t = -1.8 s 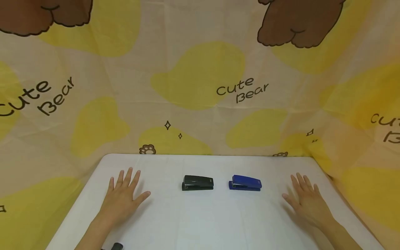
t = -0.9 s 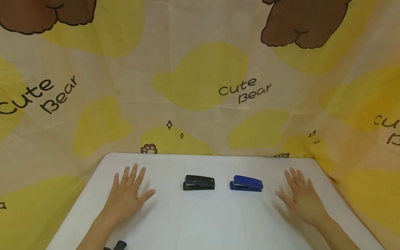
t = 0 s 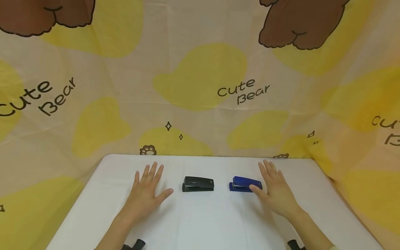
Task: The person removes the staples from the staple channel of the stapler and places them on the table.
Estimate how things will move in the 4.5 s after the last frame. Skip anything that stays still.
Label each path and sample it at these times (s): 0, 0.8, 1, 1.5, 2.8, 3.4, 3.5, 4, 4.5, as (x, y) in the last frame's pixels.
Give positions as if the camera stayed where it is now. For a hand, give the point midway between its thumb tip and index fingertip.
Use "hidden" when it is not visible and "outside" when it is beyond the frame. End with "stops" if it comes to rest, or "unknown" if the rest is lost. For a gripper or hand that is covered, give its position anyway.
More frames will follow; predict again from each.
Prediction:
black stapler: (198, 184) (198, 184) (198, 184) (198, 184) (198, 185) (199, 191) (199, 193) (201, 200) (204, 209)
right hand: (253, 175) (223, 174) (218, 175) (208, 179) (209, 186) (210, 193) (210, 195) (212, 202) (216, 213)

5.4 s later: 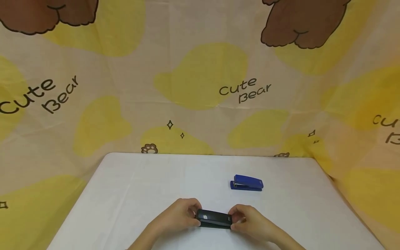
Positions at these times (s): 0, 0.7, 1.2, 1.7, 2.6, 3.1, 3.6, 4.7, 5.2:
right hand: (228, 223) (231, 224) (218, 220) (209, 221) (206, 222) (209, 220) (213, 218) (226, 216) (231, 216)

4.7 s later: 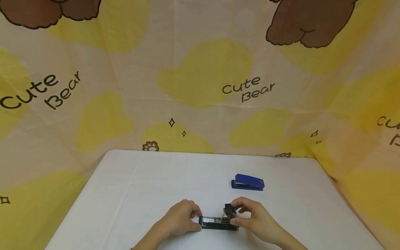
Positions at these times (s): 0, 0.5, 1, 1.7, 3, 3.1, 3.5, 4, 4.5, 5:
black stapler: (220, 222) (221, 222) (223, 221) (226, 222) (231, 222) stops
right hand: (227, 215) (232, 215) (238, 216) (247, 217) (258, 222) (259, 223) (260, 224) (263, 208) (260, 200) (244, 211)

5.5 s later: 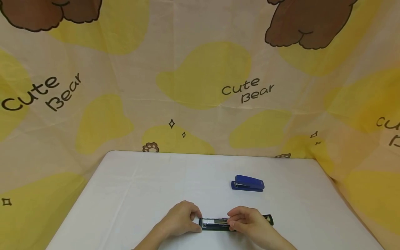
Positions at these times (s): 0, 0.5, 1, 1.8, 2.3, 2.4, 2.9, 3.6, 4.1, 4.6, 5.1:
silver strip of staples: (209, 222) (209, 222) (209, 222) (209, 222) (208, 221) (207, 221) (207, 221) (216, 216) (228, 210) (244, 203) (263, 202)
right hand: (227, 221) (219, 227) (214, 230) (212, 227) (208, 223) (207, 223) (207, 224) (218, 218) (231, 212) (247, 206) (266, 204)

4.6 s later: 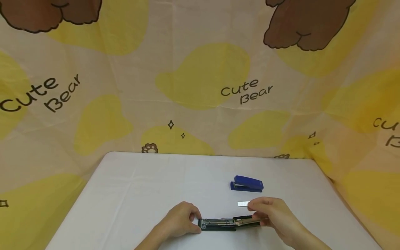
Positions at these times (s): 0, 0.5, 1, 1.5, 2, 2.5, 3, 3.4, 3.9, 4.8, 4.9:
black stapler: (229, 224) (231, 224) (231, 223) (231, 224) (232, 224) (231, 223) (231, 223) (232, 223) (232, 223) (222, 221) (218, 219)
silver strip of staples: (243, 203) (262, 202) (275, 202) (280, 210) (279, 218) stops
left hand: (198, 228) (198, 228) (199, 228) (198, 228) (198, 228) (198, 228) (198, 228) (198, 228) (198, 228) (189, 224) (186, 222)
right hand: (246, 206) (265, 204) (278, 204) (282, 213) (283, 221) (284, 223) (280, 205) (272, 216) (266, 223) (256, 220) (252, 219)

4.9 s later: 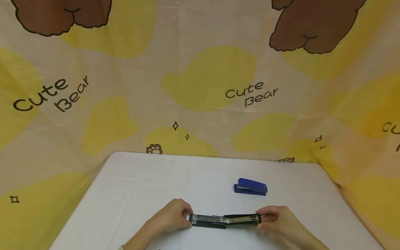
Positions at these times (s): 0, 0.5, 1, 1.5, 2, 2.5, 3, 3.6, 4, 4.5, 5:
black stapler: (221, 221) (210, 213) (201, 206) (193, 199) (187, 192) (184, 187) (182, 184) stops
left hand: (189, 223) (178, 213) (171, 205) (164, 197) (159, 192) (156, 187) (153, 183) (156, 178) (175, 176) (197, 176) (210, 176)
right hand: (255, 222) (240, 214) (230, 206) (220, 197) (214, 191) (210, 186) (207, 181) (216, 180) (229, 183) (247, 183) (261, 186)

